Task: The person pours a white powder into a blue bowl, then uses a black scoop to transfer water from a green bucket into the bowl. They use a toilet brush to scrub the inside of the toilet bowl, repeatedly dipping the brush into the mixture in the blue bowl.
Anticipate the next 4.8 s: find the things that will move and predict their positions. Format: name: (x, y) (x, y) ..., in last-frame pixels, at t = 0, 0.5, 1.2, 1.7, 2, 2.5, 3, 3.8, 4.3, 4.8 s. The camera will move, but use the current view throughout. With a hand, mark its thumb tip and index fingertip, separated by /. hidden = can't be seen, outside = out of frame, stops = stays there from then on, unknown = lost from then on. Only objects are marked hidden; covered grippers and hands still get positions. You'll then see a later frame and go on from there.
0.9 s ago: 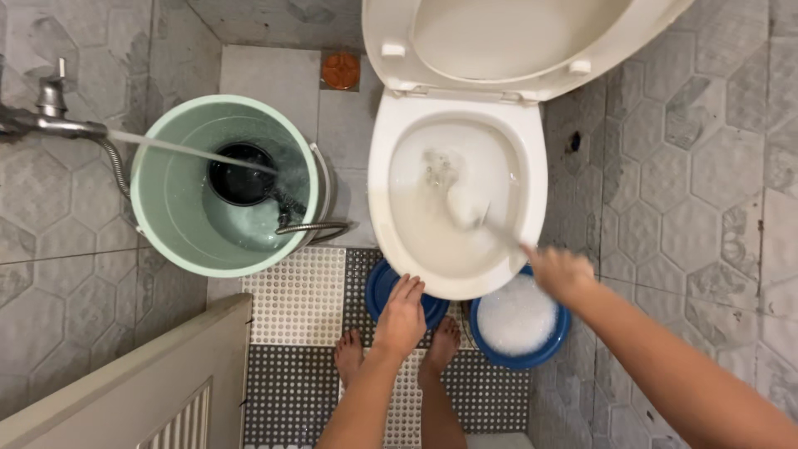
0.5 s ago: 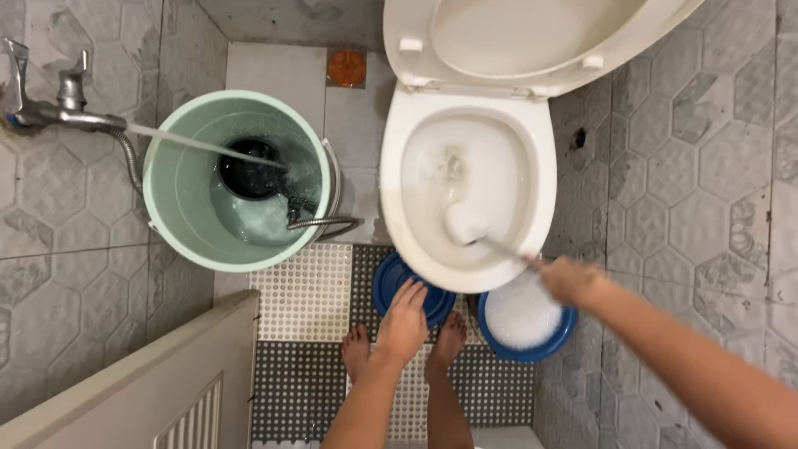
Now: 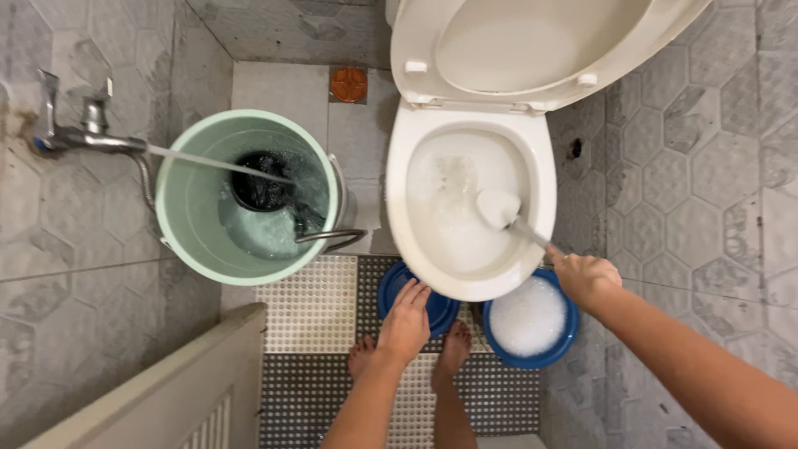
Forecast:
white and gray toilet brush: (534, 236) (491, 265) (406, 209) (397, 202) (406, 210) (422, 219) (450, 266) (484, 285) (475, 274) (432, 236)
black water scoop: (262, 182) (262, 182) (262, 182) (262, 182) (260, 187) (270, 186) (294, 179) (459, 142) (327, 150) (234, 190)
left hand: (422, 309)/(426, 290) (303, 265)/(305, 259) (309, 209)/(310, 211) (314, 198)/(294, 210) (293, 217)/(289, 222) (277, 225)/(270, 235) (286, 239)/(275, 241) (384, 196)/(388, 180) (323, 211)/(304, 207) (253, 215)/(248, 217)
right hand: (561, 279)/(540, 248) (499, 308)/(508, 280) (399, 197)/(387, 201) (401, 198)/(389, 200) (405, 209)/(397, 212) (423, 223)/(414, 226) (466, 286)/(437, 277) (500, 301)/(471, 286) (493, 302)/(462, 287) (441, 253)/(420, 249)

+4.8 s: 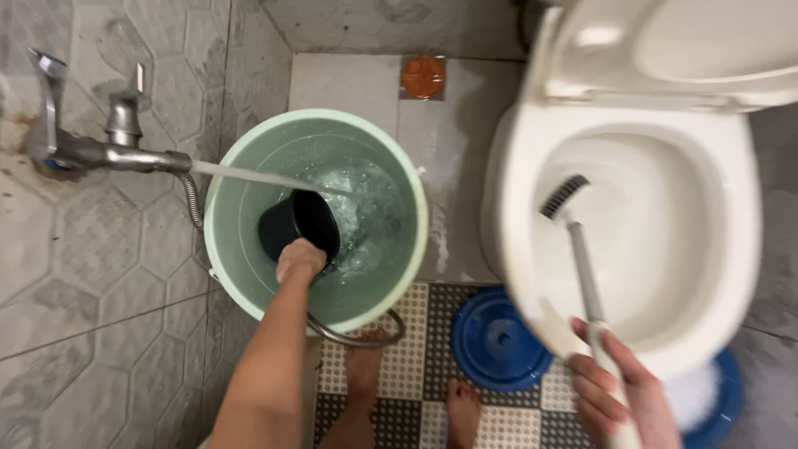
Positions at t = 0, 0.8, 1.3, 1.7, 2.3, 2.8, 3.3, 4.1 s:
white and gray toilet brush: (592, 309) (597, 323) (654, 412) outside outside outside outside outside
black water scoop: (299, 228) (309, 223) (493, 240) (620, 227) (679, 218) (304, 241) (389, 271) (389, 271)
left hand: (317, 253)/(311, 254) (298, 258)/(293, 278) (445, 294)/(413, 295) (531, 296)/(484, 290) (525, 284)/(519, 264) (311, 280)/(308, 295) (469, 339)/(465, 322) outside
right hand: (609, 337)/(574, 329) (632, 373)/(583, 348) outside/(642, 443) outside outside outside outside outside

